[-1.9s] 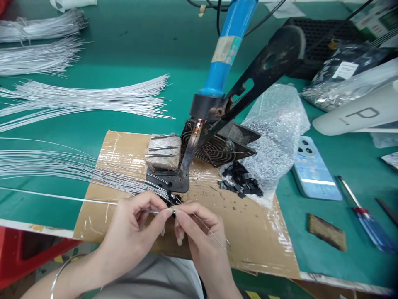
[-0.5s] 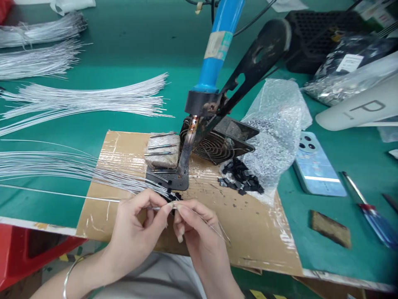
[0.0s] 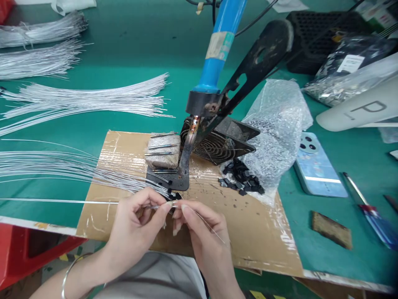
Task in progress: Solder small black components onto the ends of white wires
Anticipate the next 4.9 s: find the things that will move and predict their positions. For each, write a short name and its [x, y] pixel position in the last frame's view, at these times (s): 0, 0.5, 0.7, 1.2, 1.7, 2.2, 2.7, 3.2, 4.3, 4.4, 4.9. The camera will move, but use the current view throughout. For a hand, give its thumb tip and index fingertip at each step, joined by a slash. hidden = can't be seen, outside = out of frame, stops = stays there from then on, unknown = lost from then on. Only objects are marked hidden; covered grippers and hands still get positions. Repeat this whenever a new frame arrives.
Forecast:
pair of white wires: [84, 202] [83, 202] [83, 202] [84, 198] [86, 195] [86, 197] [90, 200] [89, 197] [89, 191] stops
thin solder wire: [210, 228] [212, 228] [211, 228] [212, 223] [214, 224] [213, 228] [254, 228] [259, 226] [216, 230] stops
small black component: hidden hidden hidden hidden hidden hidden hidden [228, 178] [175, 200] stops
left hand: [168, 203]/[166, 217] [169, 203]/[167, 215] [168, 203]/[168, 216] [168, 207]/[167, 220] [168, 205]/[168, 218] [168, 203]/[170, 215] [166, 201]/[167, 206] [165, 202]/[169, 208] [164, 199]/[169, 205] stops
right hand: [183, 206]/[174, 207] [177, 207]/[173, 209] [176, 206]/[173, 211] [177, 208]/[176, 219] [179, 209]/[177, 216] [182, 208]/[177, 213] [231, 191]/[213, 190] [232, 181]/[229, 182] [182, 205]/[176, 206] stops

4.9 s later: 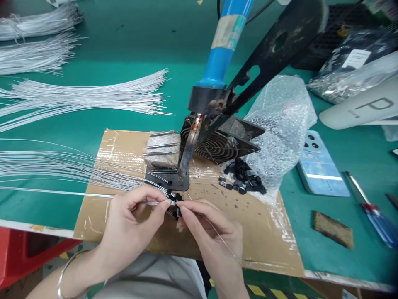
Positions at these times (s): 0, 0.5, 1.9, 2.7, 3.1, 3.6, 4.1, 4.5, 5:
pair of white wires: [84, 194] [84, 195] [86, 184] [90, 177] stops
thin solder wire: [218, 233] [222, 229] [213, 222] [214, 219] [216, 217] [217, 219] [216, 220] stops
small black component: [174, 202] [172, 201] [173, 193] [175, 179] stops
left hand: [162, 201]/[168, 207] [164, 201]/[167, 208] [168, 193]/[170, 200] [171, 178]/[173, 185] [171, 178]/[174, 184] [170, 178]/[173, 184] [170, 179]/[172, 186] stops
right hand: [181, 206]/[175, 208] [187, 202]/[184, 201] [210, 201]/[200, 199] [194, 193]/[198, 207] [195, 192]/[199, 206] [195, 193]/[199, 208] [195, 194]/[199, 208] [193, 193]/[197, 208] [191, 194]/[197, 208]

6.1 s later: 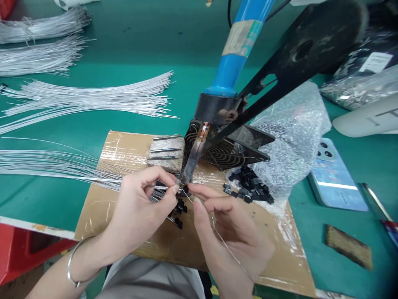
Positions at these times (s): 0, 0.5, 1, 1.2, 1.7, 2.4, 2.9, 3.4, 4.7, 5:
pair of white wires: [88, 179] [87, 179] [90, 179] [89, 179] [88, 180] [88, 180] [89, 180] [88, 179] [89, 190] [89, 188]
small black component: [180, 187] [179, 187] [179, 189] [179, 188] [179, 189] [179, 190] [179, 189] [179, 190] [178, 204] [174, 195]
left hand: [171, 187]/[176, 194] [172, 187]/[176, 195] [171, 188]/[176, 195] [171, 188]/[176, 195] [171, 189]/[176, 196] [172, 188]/[176, 195] [172, 189]/[176, 196] [171, 189]/[175, 197] [169, 201]/[170, 211] [169, 194]/[167, 203]
right hand: [194, 200]/[197, 214] [193, 200]/[196, 214] [194, 202]/[197, 214] [193, 201]/[196, 213] [192, 201]/[194, 212] [191, 201]/[192, 210] [191, 201]/[192, 209] [189, 202]/[191, 207] [189, 200]/[179, 209] [211, 202]/[201, 199]

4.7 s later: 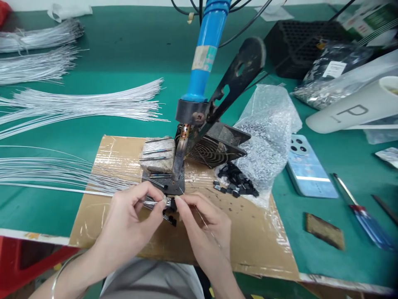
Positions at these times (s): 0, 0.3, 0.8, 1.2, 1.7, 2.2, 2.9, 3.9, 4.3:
pair of white wires: [84, 192] [84, 190] [88, 183] [89, 182] [89, 181] [88, 182] [87, 181] [82, 185] hidden
thin solder wire: [208, 228] [208, 223] [206, 226] [207, 226] [206, 227] [207, 229] [206, 228] [254, 231] [259, 232]
small black component: [170, 202] [167, 194] [170, 188] [171, 186] [171, 186] [171, 186] [171, 186] [168, 193] hidden
left hand: [161, 199]/[163, 209] [162, 193]/[160, 201] [165, 184]/[164, 192] [167, 185]/[165, 191] [166, 184]/[165, 191] [165, 185]/[165, 191] [166, 184]/[164, 190] [158, 189]/[160, 197] [120, 160]/[126, 155]
right hand: [181, 197]/[172, 206] [200, 198]/[192, 196] [189, 198]/[188, 213] [188, 199]/[190, 210] [189, 198]/[189, 211] [188, 199]/[190, 211] [186, 200]/[189, 211] [233, 193]/[233, 203] [241, 198]/[243, 208]

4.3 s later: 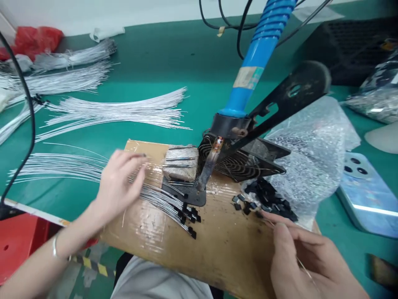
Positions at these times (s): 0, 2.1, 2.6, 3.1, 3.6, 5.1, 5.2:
thin solder wire: [301, 265] hidden [236, 259] [276, 283] [218, 268] [227, 262] [217, 242]
pair of white wires: hidden [47, 133] [117, 196] [115, 189] [108, 178] [109, 190] [110, 190]
left hand: [144, 163]/[150, 160] [105, 120]/[112, 126] [106, 192]/[115, 197] unknown

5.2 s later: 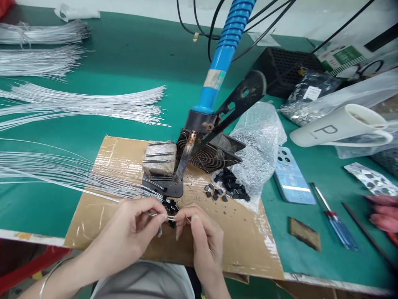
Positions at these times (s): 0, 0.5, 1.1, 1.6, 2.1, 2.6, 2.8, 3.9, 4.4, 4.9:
thin solder wire: [192, 226] [194, 240] [201, 236] [202, 232] [201, 227] [202, 231] [202, 232] [203, 233] [202, 232] [202, 227]
pair of white wires: [84, 190] [84, 192] [83, 192] [82, 192] [82, 191] [81, 192] [80, 193] [80, 203] [80, 202] [80, 193]
left hand: [164, 214]/[165, 227] [167, 214]/[164, 227] [164, 208]/[163, 221] [164, 208]/[162, 223] [164, 213]/[160, 229] [163, 209]/[162, 223] [162, 209]/[163, 224] [164, 205]/[162, 217] [163, 209]/[163, 221] [163, 212]/[164, 224]
right hand: [189, 213]/[174, 226] [184, 212]/[178, 229] [176, 209]/[166, 209] [172, 211]/[168, 214] [173, 213]/[170, 220] [175, 212]/[170, 218] [174, 210]/[169, 217] [172, 211]/[167, 211] [172, 211]/[168, 217] [174, 214]/[173, 224]

